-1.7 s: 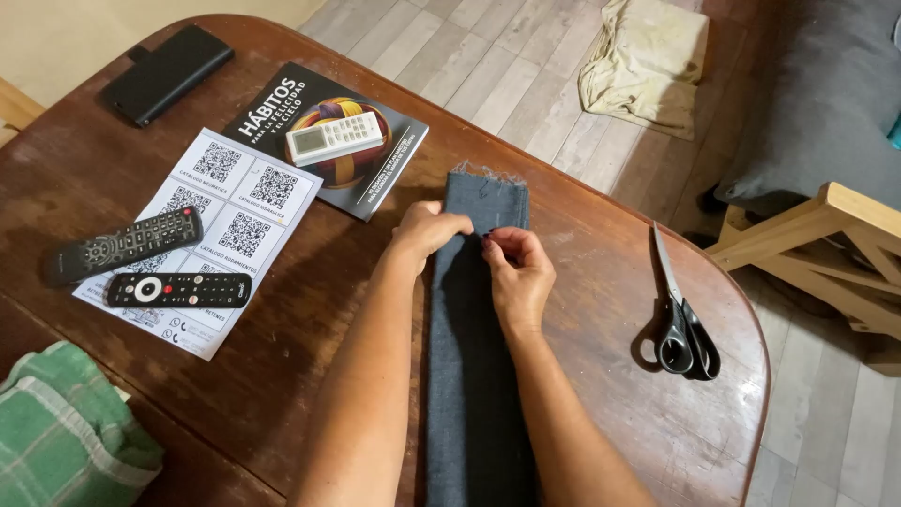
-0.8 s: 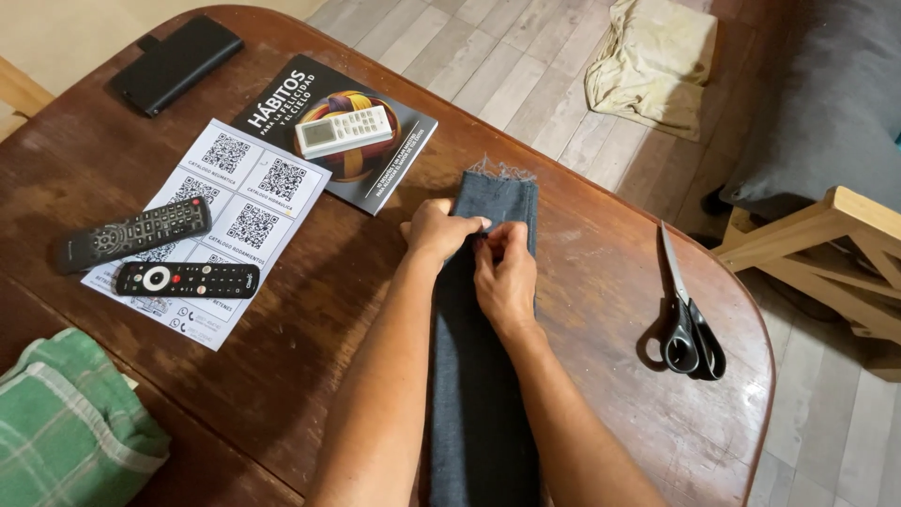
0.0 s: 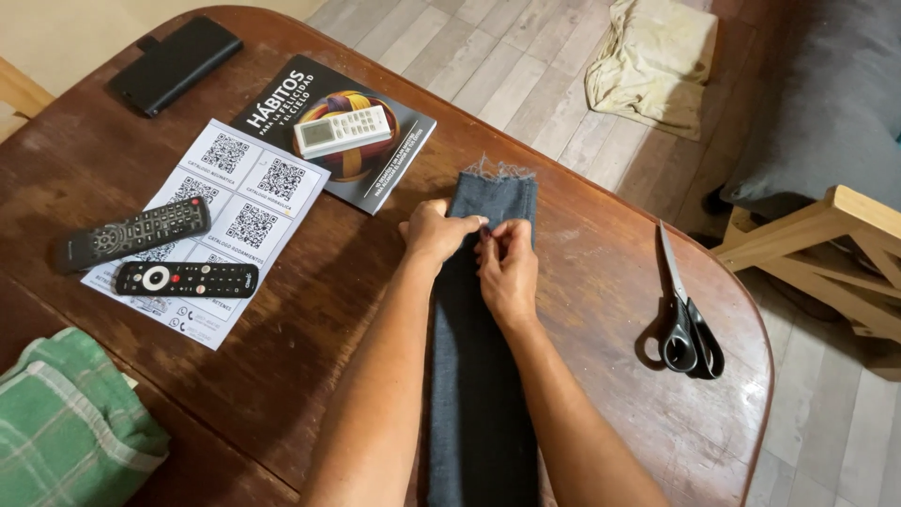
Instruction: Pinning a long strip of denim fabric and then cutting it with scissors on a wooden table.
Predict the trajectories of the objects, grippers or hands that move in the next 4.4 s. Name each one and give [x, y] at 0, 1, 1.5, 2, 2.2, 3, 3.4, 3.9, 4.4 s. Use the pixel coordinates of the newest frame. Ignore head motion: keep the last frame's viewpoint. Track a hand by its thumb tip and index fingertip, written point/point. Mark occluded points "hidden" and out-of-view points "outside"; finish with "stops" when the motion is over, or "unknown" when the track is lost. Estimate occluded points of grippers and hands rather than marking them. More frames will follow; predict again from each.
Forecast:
long dark blue denim strip: [480, 363] [479, 362] [479, 363] [479, 368] [480, 367] [478, 368] [478, 367] [481, 381] [489, 455]
left hand: [474, 222]/[460, 211] [478, 195]/[463, 200] [478, 206]/[463, 206] [481, 213]/[465, 206] [480, 213]/[463, 203] [477, 210]/[458, 198] [474, 201]/[456, 191] [422, 218]/[402, 195] outside
right hand: [489, 234]/[495, 235] [482, 244]/[490, 238] [484, 247]/[493, 243] [492, 244]/[499, 243] [488, 244]/[497, 241] [474, 240]/[471, 244] [473, 235]/[476, 242] [441, 255]/[469, 218] [462, 269]/[487, 217]

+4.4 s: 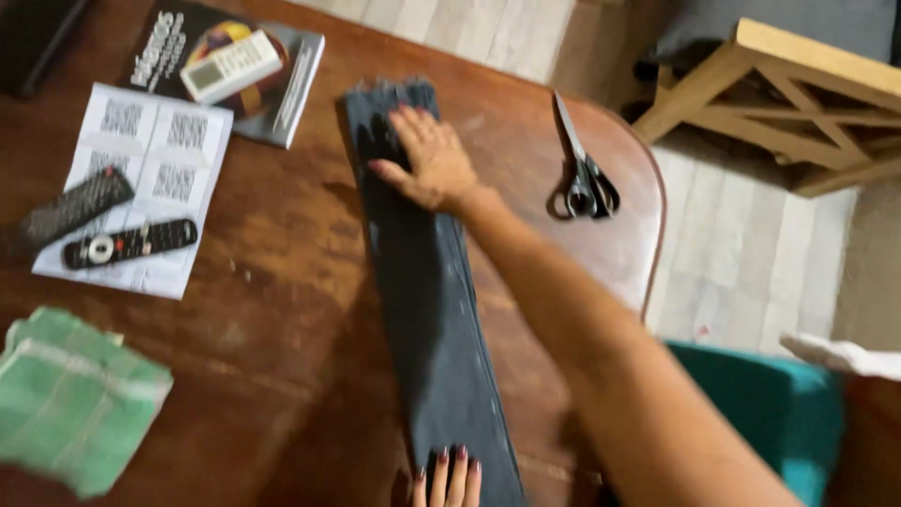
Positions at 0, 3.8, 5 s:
long dark blue denim strip: [434, 317] [414, 294] [414, 294]
left hand: outside/[478, 468] outside outside
right hand: [375, 171]/[389, 118] outside [327, 455]/[332, 452]

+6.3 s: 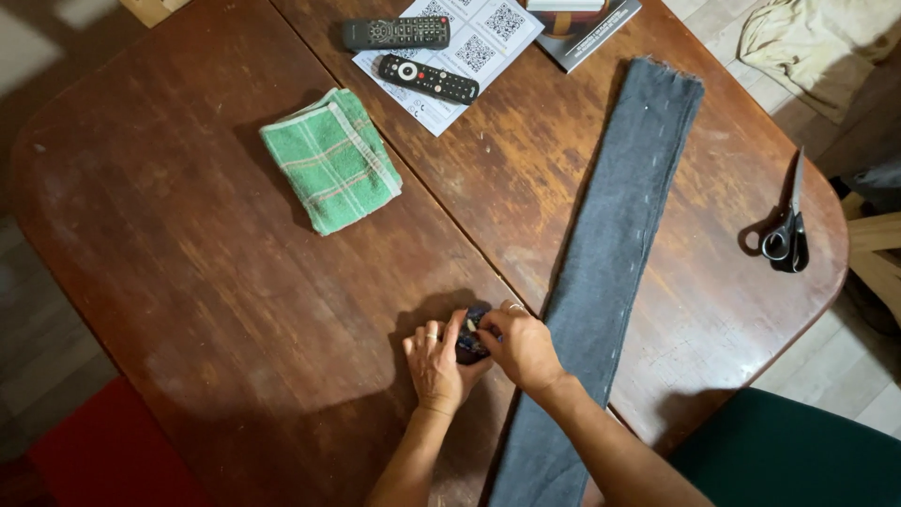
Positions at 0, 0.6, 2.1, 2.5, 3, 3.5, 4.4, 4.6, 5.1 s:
long dark blue denim strip: [602, 275] [602, 275] [587, 272] [580, 273] [574, 280] [571, 282] [589, 293] [587, 300] [598, 307]
left hand: [500, 357]/[461, 311] [499, 355]/[457, 309] [625, 224]/[590, 215] [605, 223]/[582, 217] [601, 218]/[578, 209] [604, 226]/[577, 219] [569, 316]/[555, 320] [540, 419]/[519, 430] [538, 443]/[495, 452]
right hand: [479, 335]/[484, 329] [499, 324]/[495, 321] [628, 260]/[623, 256] [621, 258]/[615, 260] [612, 251]/[606, 259] [612, 255]/[608, 259] [602, 254]/[636, 228] [592, 263]/[616, 230] [477, 328]/[475, 317]

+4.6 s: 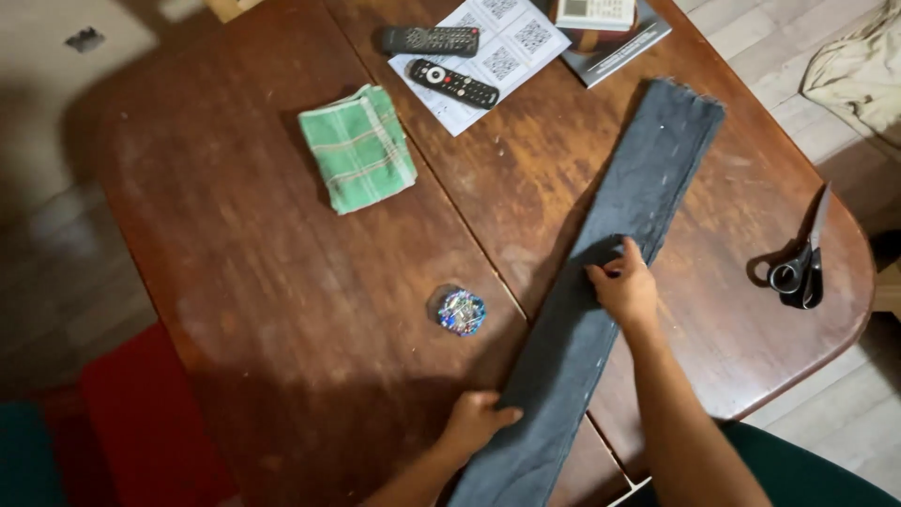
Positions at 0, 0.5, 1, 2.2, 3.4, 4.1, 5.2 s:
long dark blue denim strip: [586, 307] [585, 315] [584, 314] [584, 309] [587, 311] [586, 326] [591, 318]
left hand: [520, 414]/[499, 421] [512, 433]/[468, 432] [516, 429]/[495, 438] [512, 424]/[499, 424] [517, 421]/[502, 428] [567, 331]/[552, 330] [583, 330]/[558, 329]
right hand: [592, 269]/[622, 240] [471, 316]/[472, 306] [472, 319]/[481, 311] [479, 317]/[476, 315] [476, 308]/[482, 314] [571, 372]/[568, 372] [572, 364]/[575, 371]

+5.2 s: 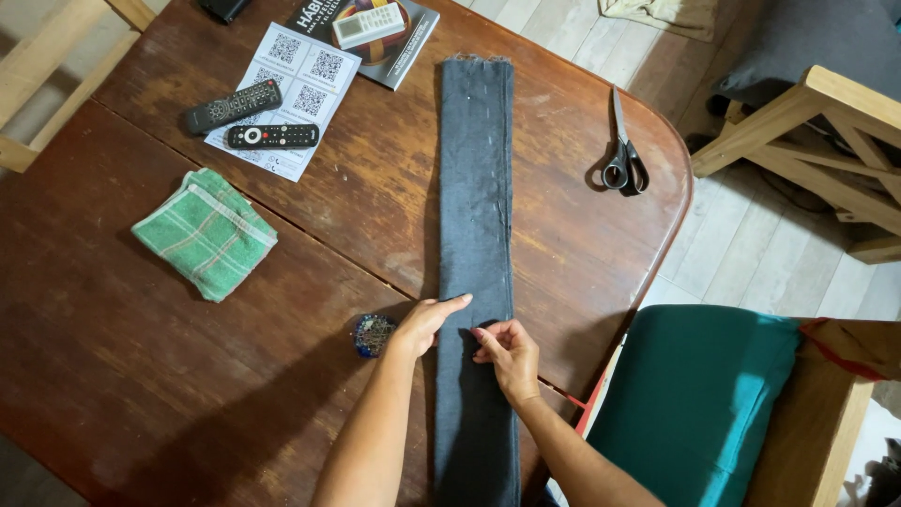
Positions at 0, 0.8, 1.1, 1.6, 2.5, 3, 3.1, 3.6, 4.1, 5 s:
long dark blue denim strip: [476, 282] [476, 280] [476, 281] [476, 282] [472, 288] [464, 258] [463, 254] [461, 250] [466, 253] [469, 255]
left hand: [474, 295]/[461, 304] [469, 293]/[458, 295] [473, 297]/[463, 295] [473, 294]/[464, 294] [490, 455]/[484, 453] [474, 411]/[471, 411] [474, 410]/[469, 416] [473, 406]/[440, 421] [469, 410]/[456, 427] [476, 401]/[443, 415]
right hand: [477, 329]/[485, 333] [467, 326]/[472, 332] [466, 331]/[473, 334] [469, 313]/[472, 330] [456, 273]/[471, 237] [430, 235]/[456, 188] [431, 227]/[461, 180] [357, 341]/[361, 337] [358, 335]/[362, 331] [416, 324]/[412, 310]

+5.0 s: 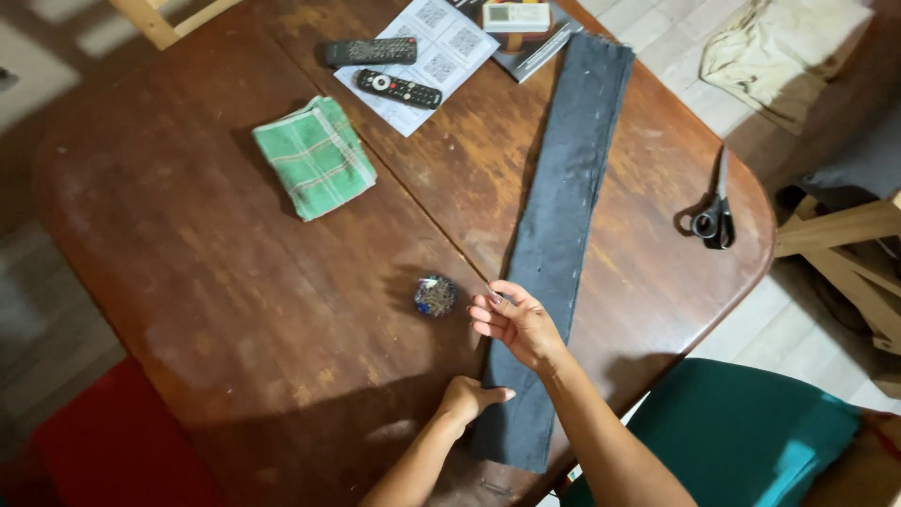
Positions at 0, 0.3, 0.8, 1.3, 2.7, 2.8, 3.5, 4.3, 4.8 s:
left hand: [514, 393]/[479, 395] [514, 394]/[496, 403] [517, 395]/[485, 393] [514, 396]/[502, 401] [531, 378]/[524, 380] [532, 382]/[521, 384] [531, 381]/[516, 378] [525, 381]/[518, 381] [514, 428]/[506, 430]
right hand: [493, 301]/[492, 288] [452, 312]/[453, 292] [440, 285]/[423, 273] [475, 255]/[469, 254] [528, 416]/[524, 411] [528, 414]/[523, 408] [518, 407]/[518, 415] [520, 398]/[518, 409] [873, 333]/[827, 488]

